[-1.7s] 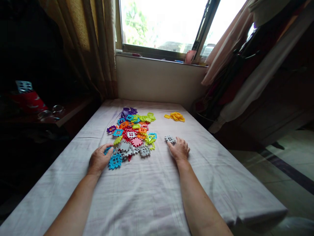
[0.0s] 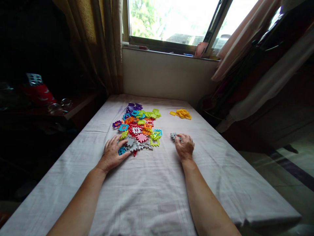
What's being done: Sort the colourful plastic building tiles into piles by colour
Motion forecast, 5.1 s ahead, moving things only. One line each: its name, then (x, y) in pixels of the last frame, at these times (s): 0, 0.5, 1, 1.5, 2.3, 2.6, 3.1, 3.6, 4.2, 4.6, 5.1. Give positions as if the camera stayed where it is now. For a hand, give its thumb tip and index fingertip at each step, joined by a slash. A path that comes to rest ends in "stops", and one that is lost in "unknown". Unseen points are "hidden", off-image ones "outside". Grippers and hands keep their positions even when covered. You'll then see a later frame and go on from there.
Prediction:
grey triangular tile: (147, 146) (146, 145) (179, 133) (181, 137) hidden hidden hidden hidden hidden hidden hidden
solid grey square tile: hidden hidden hidden hidden (138, 145) (138, 144) (145, 145) (179, 134) (180, 134) (180, 134) hidden
solid grey square tile: hidden hidden hidden hidden hidden hidden (138, 145) (138, 145) (138, 145) (142, 144) (180, 133)
blue lattice tile: (121, 151) (118, 148) (118, 148) (118, 150) (123, 150) (125, 149) (125, 149) (125, 149) (123, 152) (115, 148) (114, 147)
left hand: (129, 151)/(127, 142) (123, 146)/(121, 140) (122, 143)/(121, 140) (122, 143)/(121, 140) (131, 148)/(129, 141) (132, 146)/(130, 142) (131, 146)/(130, 140) (131, 145)/(130, 139) (126, 154)/(120, 136) (118, 150)/(117, 139) (118, 147)/(117, 143)
right hand: (176, 137)/(176, 135) (151, 148)/(150, 148) (182, 136)/(180, 135) (187, 137)/(186, 136) (139, 151)/(143, 144) (140, 150)/(143, 143) (146, 150)/(147, 144) (177, 136)/(182, 136) (139, 151)/(142, 144) (143, 149)/(145, 144) (179, 136)/(183, 134)

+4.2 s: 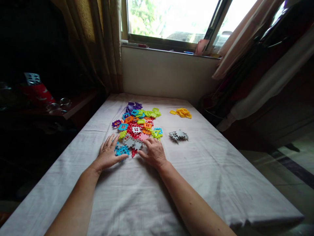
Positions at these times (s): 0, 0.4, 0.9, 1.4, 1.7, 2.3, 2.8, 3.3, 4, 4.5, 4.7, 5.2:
solid grey square tile: (137, 145) (142, 143) (181, 133) (180, 134) (179, 135) (179, 135) (179, 135) (179, 135) hidden hidden hidden hidden
solid grey square tile: hidden hidden hidden hidden hidden (123, 152) (126, 150) (125, 151) (123, 151) (123, 151) (124, 151) (137, 151)
blue lattice tile: (122, 151) (115, 148) (113, 146) (114, 147) (114, 147) (112, 145) (106, 148) (106, 148) (115, 146) (114, 144) (116, 144) (104, 149)
left hand: (125, 154)/(119, 136) (118, 150)/(116, 139) (117, 147)/(116, 142) (119, 151)/(118, 143) (120, 152)/(118, 145) (121, 145)/(115, 140) (136, 152)/(132, 150) (134, 148)/(132, 149) (122, 146)/(120, 142) (122, 155)/(121, 148) (123, 155)/(122, 149) (137, 156)/(135, 147)
right hand: (138, 151)/(141, 143) (143, 149)/(144, 144) (179, 136)/(183, 134) (170, 137)/(169, 134) (152, 144)/(151, 141) (141, 150)/(141, 141) (137, 152)/(136, 149) (135, 150)/(134, 146) (184, 133)/(184, 133) (181, 134)/(179, 132) (171, 136)/(168, 134) (143, 149)/(141, 145)

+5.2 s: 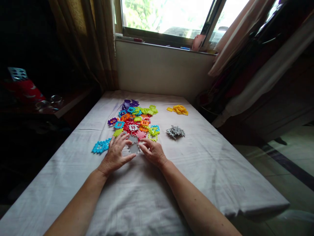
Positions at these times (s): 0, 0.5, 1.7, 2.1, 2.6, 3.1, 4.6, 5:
solid grey square tile: (133, 140) (133, 140) (136, 144) (160, 139) (166, 141) (168, 140) hidden hidden
solid grey square tile: (134, 148) (170, 129) (176, 129) (176, 129) (176, 129) (176, 129) hidden hidden
grey window tile: (124, 136) (124, 136) (124, 136) (124, 136) (124, 136) (124, 137) hidden (169, 139)
left hand: (134, 154)/(131, 145) (128, 149)/(129, 139) (130, 150)/(133, 142) (122, 145)/(123, 140) (123, 146)/(125, 142) (121, 145)/(122, 136) (123, 146)/(126, 140) (123, 146)/(126, 140)
right hand: (140, 146)/(138, 143) (172, 129)/(173, 126) (136, 149)/(136, 142) (160, 142)/(161, 140) (163, 140)/(161, 140) (124, 143)/(127, 135) (159, 138)/(159, 135) (134, 131)/(132, 128)

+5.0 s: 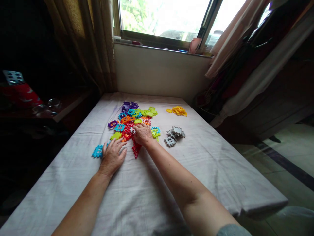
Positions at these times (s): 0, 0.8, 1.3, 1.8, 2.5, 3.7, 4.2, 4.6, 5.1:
grey window tile: (170, 141) (169, 139) (170, 133) (182, 122) hidden hidden hidden hidden hidden
pale grey window tile: (132, 130) (172, 133) hidden hidden hidden hidden hidden hidden hidden
solid red square tile: (143, 138) (143, 138) (143, 138) (143, 138) (143, 138) (143, 139) (145, 132) (169, 128) (168, 128)
left hand: (124, 149)/(127, 143) (124, 148)/(126, 143) (123, 149)/(125, 144) (123, 149)/(124, 143) (124, 148)/(126, 141) (83, 129)/(92, 125) stops
right hand: (135, 134)/(133, 130) (169, 140)/(166, 139) (166, 136)/(166, 132) (180, 122)/(180, 120) (176, 120)/(176, 118) (142, 145)/(143, 139) (149, 134)/(147, 133) (174, 127)/(173, 128) (153, 134)/(154, 133)

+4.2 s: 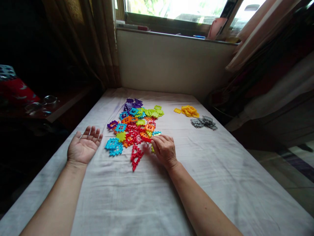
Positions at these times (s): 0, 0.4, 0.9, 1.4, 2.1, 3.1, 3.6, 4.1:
solid red square tile: (147, 140) (176, 133) stops
red triangular tile: (136, 153) (136, 153) (136, 153) (136, 153) (134, 149) (176, 136) stops
bunch of green and blue tiles: (158, 140) (158, 140) (158, 140) (146, 143) (149, 142) stops
right hand: (152, 141)/(150, 139) (183, 132)/(181, 132) (156, 139)/(158, 138) (147, 146)/(149, 146) (131, 157)/(133, 151) (179, 133)/(178, 132) (143, 142)/(141, 139) (133, 143)/(132, 143)

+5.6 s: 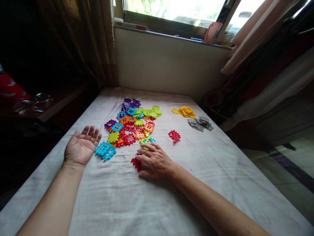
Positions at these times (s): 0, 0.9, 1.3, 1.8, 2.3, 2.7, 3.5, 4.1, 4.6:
red triangular tile: (136, 163) (171, 133) (171, 133) (171, 133) (171, 133) (171, 133) hidden hidden hidden
red lattice tile: (130, 139) (130, 139) (130, 139) (130, 139) (127, 139) (138, 139) (172, 130) stops
bunch of green and blue tiles: (147, 141) (147, 141) (147, 141) (147, 141) (147, 141) (147, 141) (147, 141) (140, 150) (129, 155)
left hand: (80, 131)/(87, 128) (80, 130)/(87, 127) (82, 131)/(89, 127) (86, 129)/(95, 127) (88, 128)/(98, 127) stops
right hand: (139, 173)/(136, 159) (168, 133)/(170, 130) (149, 136)/(149, 128) (137, 141)/(139, 142) (122, 145)/(123, 138) (134, 142)/(133, 137) (169, 129)/(171, 123) (143, 155)/(145, 144) (137, 142)/(131, 138)

